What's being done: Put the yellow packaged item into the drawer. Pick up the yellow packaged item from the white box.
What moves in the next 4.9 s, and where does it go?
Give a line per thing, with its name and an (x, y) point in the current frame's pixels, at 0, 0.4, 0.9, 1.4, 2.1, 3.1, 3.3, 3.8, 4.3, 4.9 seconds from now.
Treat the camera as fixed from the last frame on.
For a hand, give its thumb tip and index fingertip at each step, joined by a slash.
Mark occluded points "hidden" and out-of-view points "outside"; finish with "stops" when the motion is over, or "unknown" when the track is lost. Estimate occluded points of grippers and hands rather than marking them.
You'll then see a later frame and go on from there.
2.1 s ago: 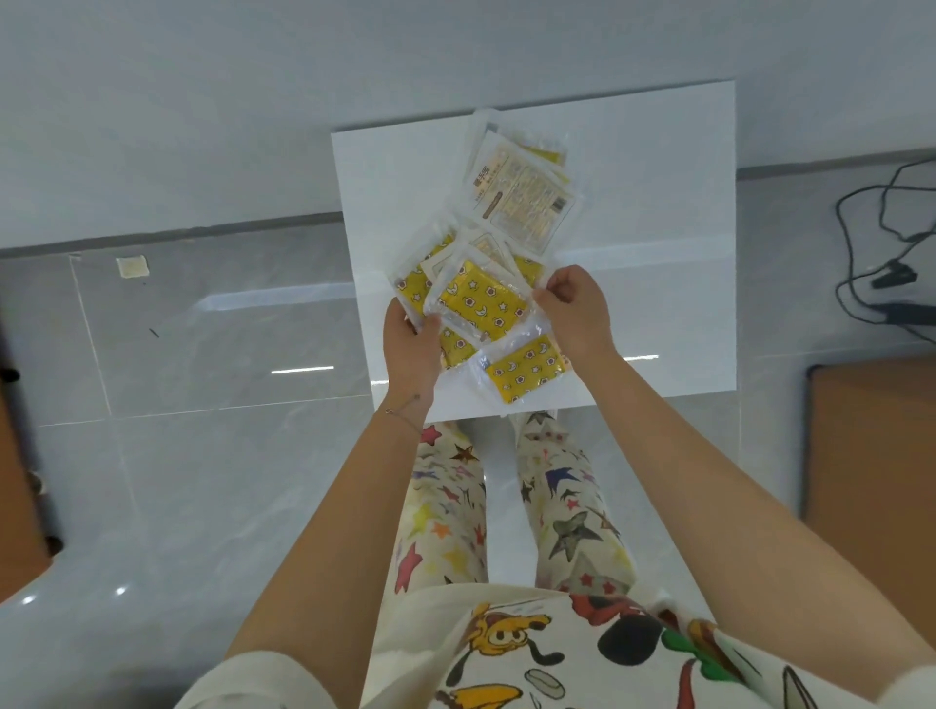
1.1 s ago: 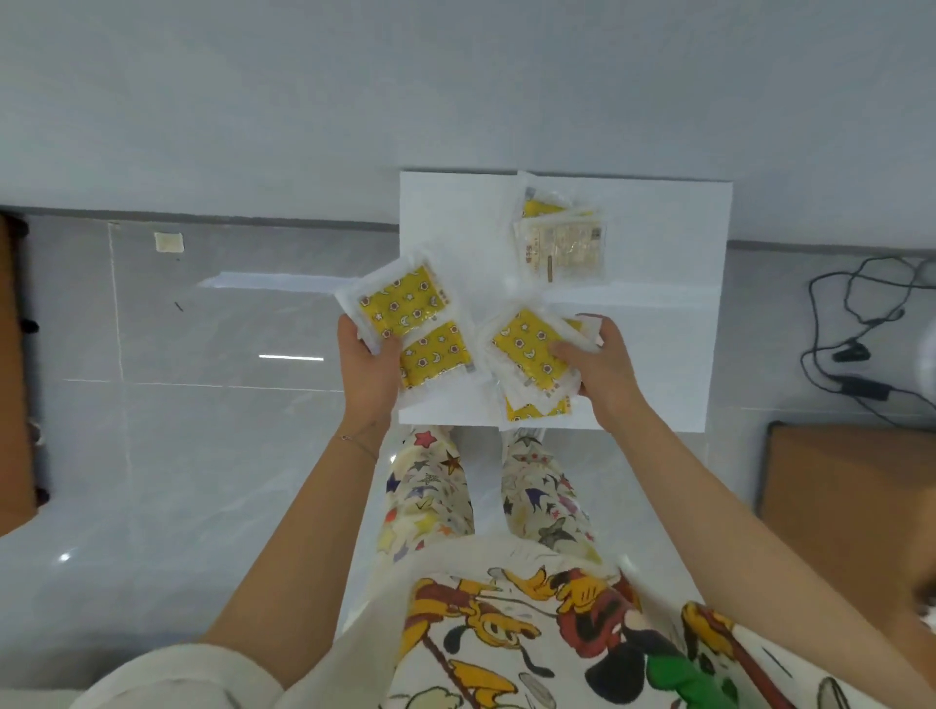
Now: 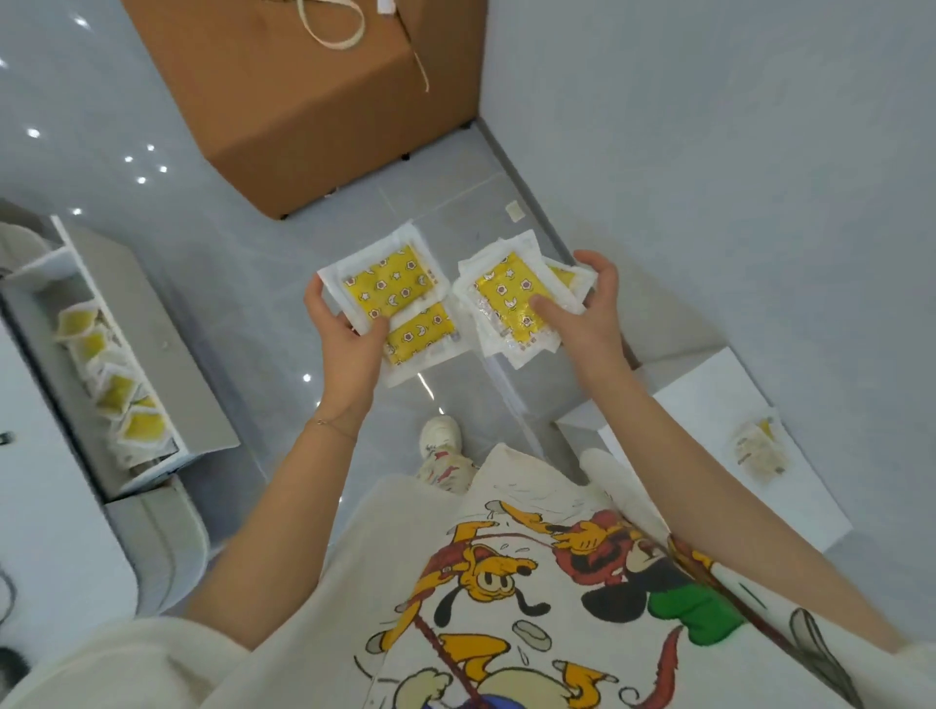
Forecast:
pair of yellow packets: (399, 303) (195, 297) (30, 313) (4, 408) (100, 432) (108, 424) (108, 424) hidden hidden hidden
stack of yellow packets: (515, 297) (312, 241) (93, 185) outside (38, 307) outside hidden hidden hidden hidden
left hand: (386, 317)/(332, 275) (181, 321)/(102, 296) (27, 334)/outside (10, 421)/outside (100, 434)/(99, 459) (29, 430)/(19, 466) outside (89, 580)/(121, 656) (320, 604)/(384, 673) (552, 624)/(639, 644)
right hand: (531, 302)/(573, 257) (320, 241)/(339, 192) (96, 171)/(87, 127) outside (36, 300)/(26, 285) outside outside outside (207, 691)/outside outside

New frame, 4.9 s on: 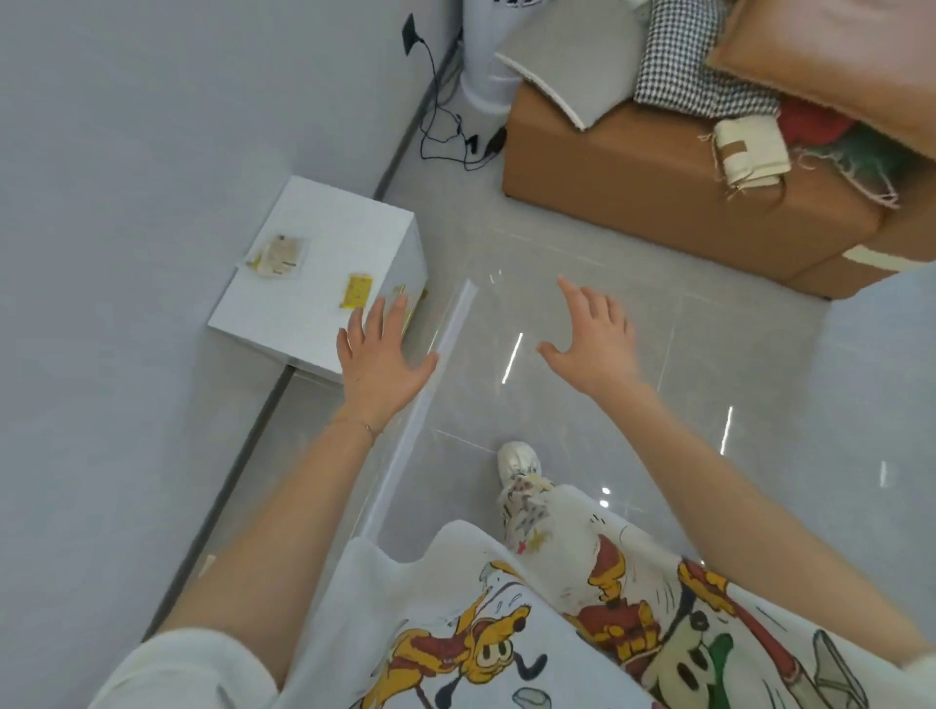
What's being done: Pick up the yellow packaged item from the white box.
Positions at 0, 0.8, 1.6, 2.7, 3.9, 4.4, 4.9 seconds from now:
pair of yellow packets: (263, 260) (263, 260) (263, 260) (263, 260) (289, 267) (290, 269) (231, 278)
stack of beige-backed yellow packets: (282, 256) (282, 256) (282, 256) (321, 263) (335, 274) (321, 235) (250, 215)
left hand: (432, 350)/(398, 293) (290, 270)/(236, 253) (289, 283)/(258, 296) (288, 255)/(254, 267) (292, 286)/(278, 281) (294, 278)/(291, 280) (228, 281)/(208, 300)
right hand: (541, 340)/(568, 275) (387, 185)/(378, 134) (349, 294)/(328, 258) (330, 249)/(320, 243) (340, 271)/(332, 264) (319, 236)/(313, 212) (249, 212)/(245, 205)

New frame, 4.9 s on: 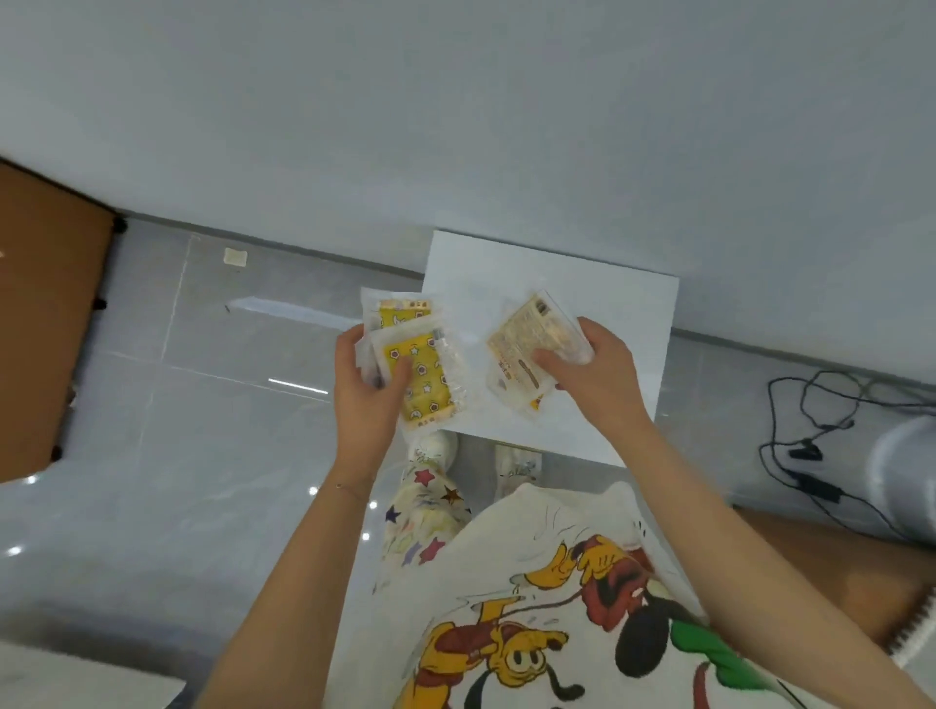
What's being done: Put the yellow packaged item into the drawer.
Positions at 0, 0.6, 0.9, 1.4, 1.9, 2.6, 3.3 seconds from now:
pair of yellow packets: (412, 363) outside outside outside outside outside outside
stack of beige-backed yellow packets: (534, 348) (203, 465) outside outside outside outside outside
left hand: (407, 358)/(376, 332) (59, 563)/(4, 556) outside outside outside outside outside
right hand: (534, 353)/(545, 345) (175, 454)/(178, 407) outside outside outside outside outside

